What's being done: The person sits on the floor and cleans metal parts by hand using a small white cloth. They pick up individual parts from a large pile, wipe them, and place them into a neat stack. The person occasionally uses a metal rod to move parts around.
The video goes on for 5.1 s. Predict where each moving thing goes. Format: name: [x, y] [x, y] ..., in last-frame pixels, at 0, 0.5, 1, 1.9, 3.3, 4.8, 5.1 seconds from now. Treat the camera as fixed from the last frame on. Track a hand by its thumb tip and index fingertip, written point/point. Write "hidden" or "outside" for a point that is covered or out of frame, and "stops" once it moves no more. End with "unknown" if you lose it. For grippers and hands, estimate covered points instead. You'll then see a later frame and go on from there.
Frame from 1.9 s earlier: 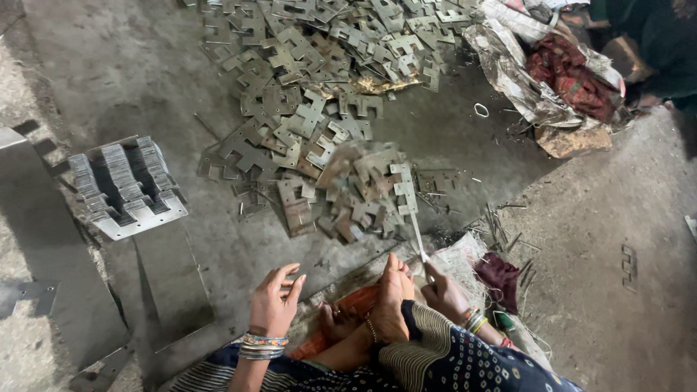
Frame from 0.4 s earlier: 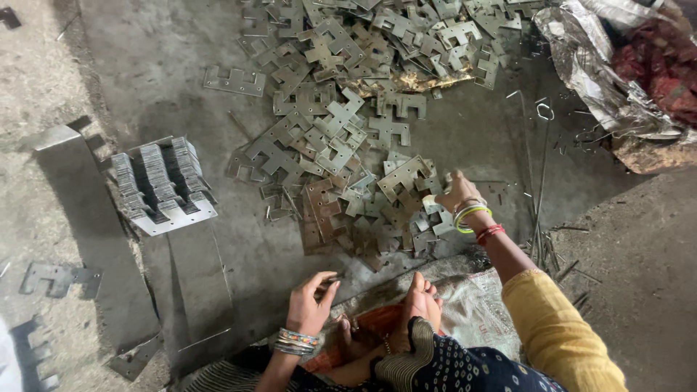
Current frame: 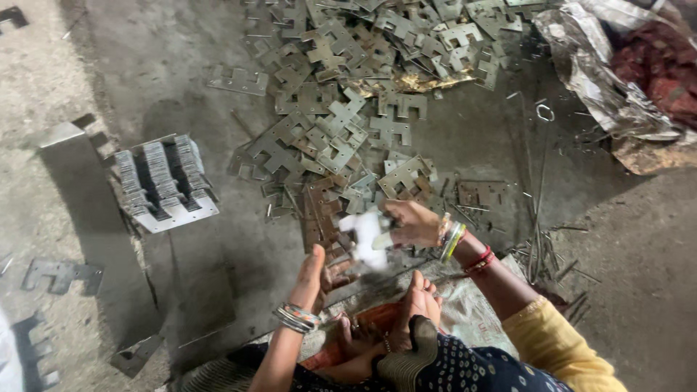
small bunch of E-shaped metal plates: [365, 237] [306, 279] [290, 285] [291, 283] [276, 278] [300, 266] [309, 264]
rusty E-shaped metal plate: [481, 195] [481, 195] [471, 198] [470, 202] [295, 255] hidden hidden
left hand: [327, 253]/[331, 250] [281, 261]/[287, 260] [268, 271]/[273, 276] [263, 275]/[268, 284] [256, 275]/[263, 286] [274, 238]/[281, 249] [310, 256]/[304, 248]
right hand: [396, 228]/[387, 204] [496, 206]/[490, 187] [487, 210]/[485, 188] [483, 214]/[490, 193] [357, 255]/[355, 249] [358, 221]/[347, 211] [373, 205]/[362, 187]

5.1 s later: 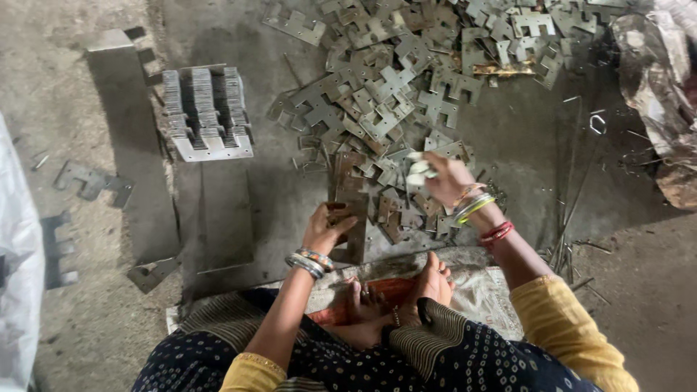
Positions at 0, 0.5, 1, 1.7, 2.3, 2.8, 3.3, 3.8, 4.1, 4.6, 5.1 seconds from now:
left hand: [354, 219]/[347, 210] [352, 216]/[348, 208] [372, 222]/[354, 199] [362, 213]/[348, 201] [347, 211]/[353, 202] [349, 214]/[346, 210] [322, 209]/[352, 213] [328, 208]/[354, 215] [342, 215]/[351, 211] [336, 212]/[355, 215] [344, 213]/[364, 219]
right hand: [426, 182]/[419, 162] [453, 201]/[439, 184] [462, 165]/[449, 146] [427, 196]/[419, 174] [427, 194]/[424, 170] [448, 182]/[453, 159] [424, 219]/[422, 194] [424, 218]/[411, 204] [433, 212]/[421, 204] [462, 192]/[458, 170] [466, 195]/[464, 180]

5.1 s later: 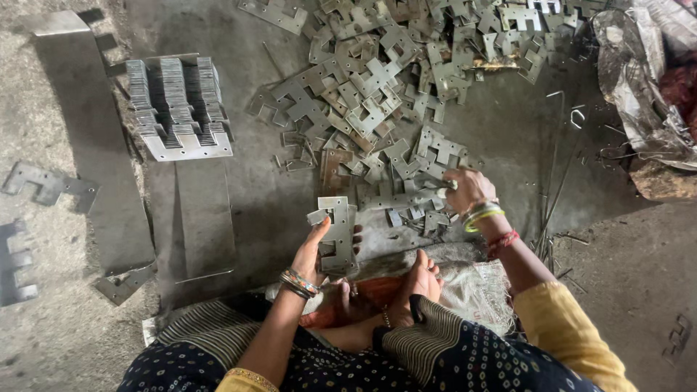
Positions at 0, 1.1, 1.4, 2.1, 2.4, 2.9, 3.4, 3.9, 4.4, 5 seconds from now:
grey E-shaped metal plate: [401, 199] [376, 211] [378, 213] [363, 219] hidden hidden hidden hidden hidden hidden
left hand: [324, 219]/[345, 223] [329, 225]/[334, 221] [328, 222]/[336, 219] [301, 216]/[330, 217] [292, 215]/[334, 219] [293, 217]/[339, 222] [304, 217]/[343, 223] [305, 215]/[344, 223] [313, 219]/[341, 227] [293, 215]/[336, 221]
right hand: [446, 195]/[443, 179] [412, 198]/[405, 191] [397, 205]/[393, 200] [378, 218]/[376, 203] [409, 230]/[402, 219] [461, 195]/[458, 179] [451, 187]/[447, 168] [439, 182]/[436, 159] [453, 161]/[452, 141] [440, 166]/[416, 154]

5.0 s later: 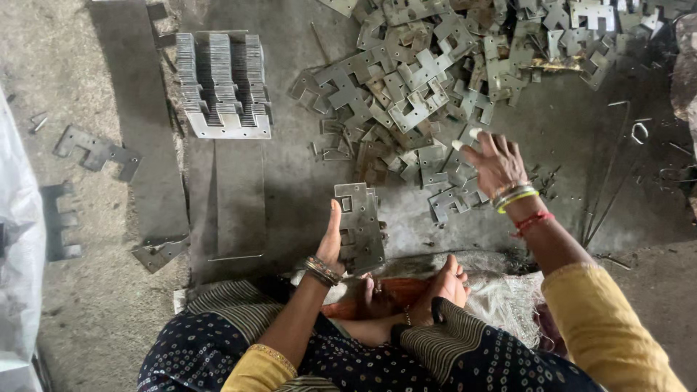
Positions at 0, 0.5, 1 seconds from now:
left hand: [330, 201]/[371, 212] [315, 206]/[370, 216] [329, 204]/[365, 211]
right hand: [484, 166]/[460, 151] [495, 170]/[491, 147] [448, 197]/[453, 179]

